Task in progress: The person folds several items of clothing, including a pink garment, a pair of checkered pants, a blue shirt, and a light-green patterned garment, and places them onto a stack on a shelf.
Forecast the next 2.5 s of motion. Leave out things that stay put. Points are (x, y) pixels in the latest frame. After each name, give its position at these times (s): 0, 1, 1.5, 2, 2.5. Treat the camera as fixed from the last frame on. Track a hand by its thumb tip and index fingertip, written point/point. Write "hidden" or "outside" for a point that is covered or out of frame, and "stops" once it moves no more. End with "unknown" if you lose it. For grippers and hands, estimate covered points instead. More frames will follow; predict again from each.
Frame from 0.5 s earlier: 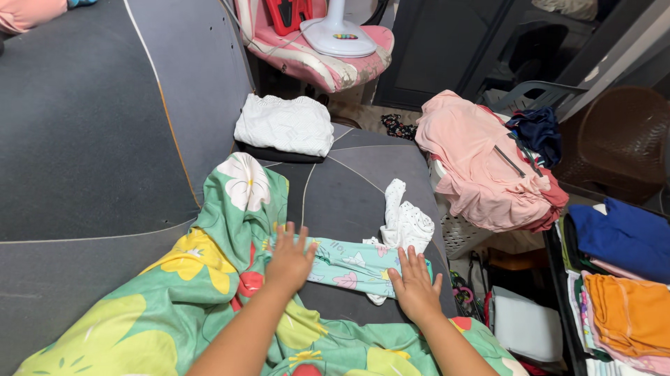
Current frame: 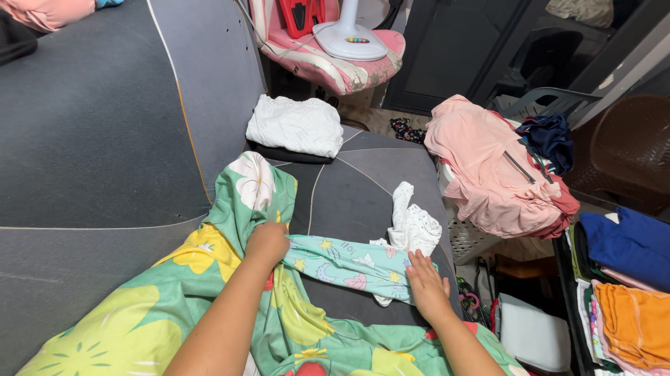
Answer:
light-green patterned garment: (351, 266) (388, 276) (383, 276) (385, 273) (391, 274)
left hand: (282, 237)/(285, 232) (381, 248)/(370, 246) (346, 252)/(345, 233) (344, 251)/(335, 235) (359, 269)/(362, 257)
right hand: (409, 269)/(411, 253) (411, 266)/(410, 255) (419, 275)/(431, 265) (421, 271)/(429, 268) (410, 265)/(413, 253)

